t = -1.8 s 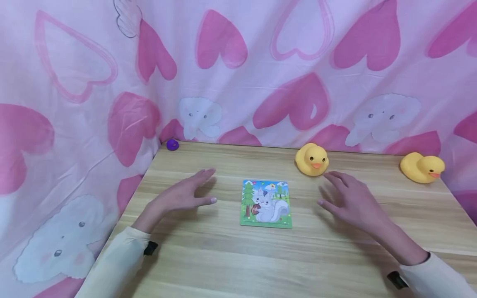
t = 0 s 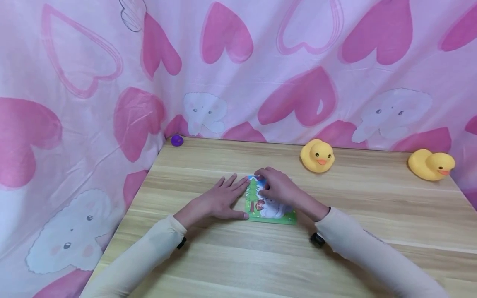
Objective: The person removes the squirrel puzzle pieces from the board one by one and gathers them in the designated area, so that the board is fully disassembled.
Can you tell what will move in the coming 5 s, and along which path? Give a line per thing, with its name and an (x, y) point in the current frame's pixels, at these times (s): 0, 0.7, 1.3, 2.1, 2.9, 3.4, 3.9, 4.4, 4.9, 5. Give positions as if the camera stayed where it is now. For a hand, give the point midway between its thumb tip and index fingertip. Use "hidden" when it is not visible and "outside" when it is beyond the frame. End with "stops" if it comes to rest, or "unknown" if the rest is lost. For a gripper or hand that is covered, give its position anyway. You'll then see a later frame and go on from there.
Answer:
puzzle piece with treetop and sky: (257, 186) (257, 186) (258, 185) (258, 183) (308, 190) (307, 190) hidden hidden hidden hidden
right hand: (258, 185) (255, 190) (257, 188) (260, 185) (311, 192) (309, 192) (294, 191) (270, 190) stops

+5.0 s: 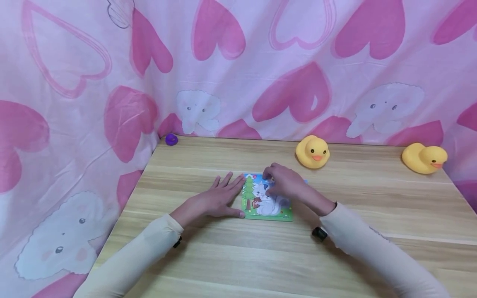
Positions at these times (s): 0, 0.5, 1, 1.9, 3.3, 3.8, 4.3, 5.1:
puzzle piece with squirrel ear and sky: (267, 183) (267, 183) (267, 183) (317, 184) hidden hidden hidden (320, 186)
puzzle piece with sun and small trees: (280, 185) (280, 185) (280, 185) (280, 185) (280, 185) (279, 184) (280, 184) (329, 186)
right hand: (266, 188) (266, 187) (267, 186) (321, 186) (280, 190) (279, 189) (282, 186) (333, 188)

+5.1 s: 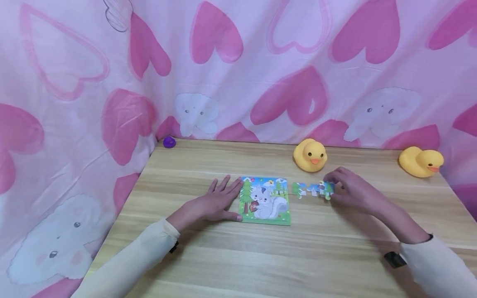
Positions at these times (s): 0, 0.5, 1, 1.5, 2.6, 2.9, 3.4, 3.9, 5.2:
puzzle piece with sun and small trees: (326, 190) (341, 192) stops
puzzle piece with tree and squirrel cheek: (251, 199) (251, 199) (251, 199) (251, 199) (249, 198) (251, 196) (251, 196) (253, 195) (301, 207)
right hand: (330, 192) (344, 195) (307, 190) (257, 199) (250, 200) (250, 200) (251, 201) (253, 199) (299, 209)

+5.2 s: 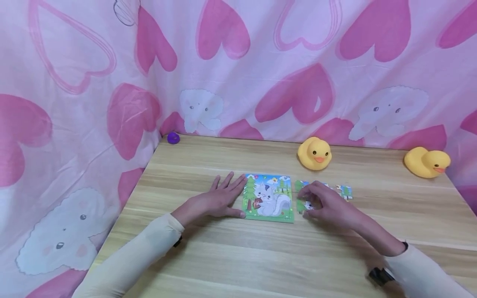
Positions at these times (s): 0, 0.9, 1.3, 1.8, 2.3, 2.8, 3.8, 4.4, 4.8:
puzzle piece with squirrel face: (268, 197) (268, 197) (267, 196) (268, 195) (311, 200) (326, 209) hidden (326, 207) (326, 207)
right hand: (302, 207) (269, 197) (268, 195) (271, 195) (314, 199) (329, 210) (285, 199) (280, 198) (279, 199)

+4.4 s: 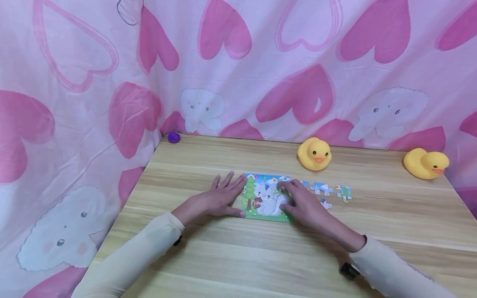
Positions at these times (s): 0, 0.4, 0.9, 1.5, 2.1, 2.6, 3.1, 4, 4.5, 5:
puzzle piece with squirrel tail tip: (282, 199) (282, 198) (281, 198) (300, 197) (342, 209) (348, 213) stops
right hand: (280, 198) (279, 199) (279, 199) (301, 199) (343, 210) (348, 214) (346, 214) (260, 210) (256, 204) (255, 208)

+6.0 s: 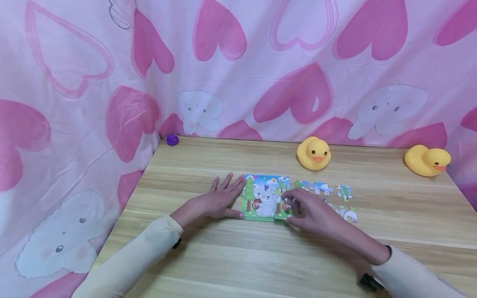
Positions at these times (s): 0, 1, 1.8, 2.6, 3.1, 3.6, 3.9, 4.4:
puzzle piece with acorn and trunk: (283, 209) (307, 229) (307, 233) stops
right hand: (285, 211) (309, 232) (275, 209) (268, 211) (266, 212) (266, 213) (266, 212) (269, 210)

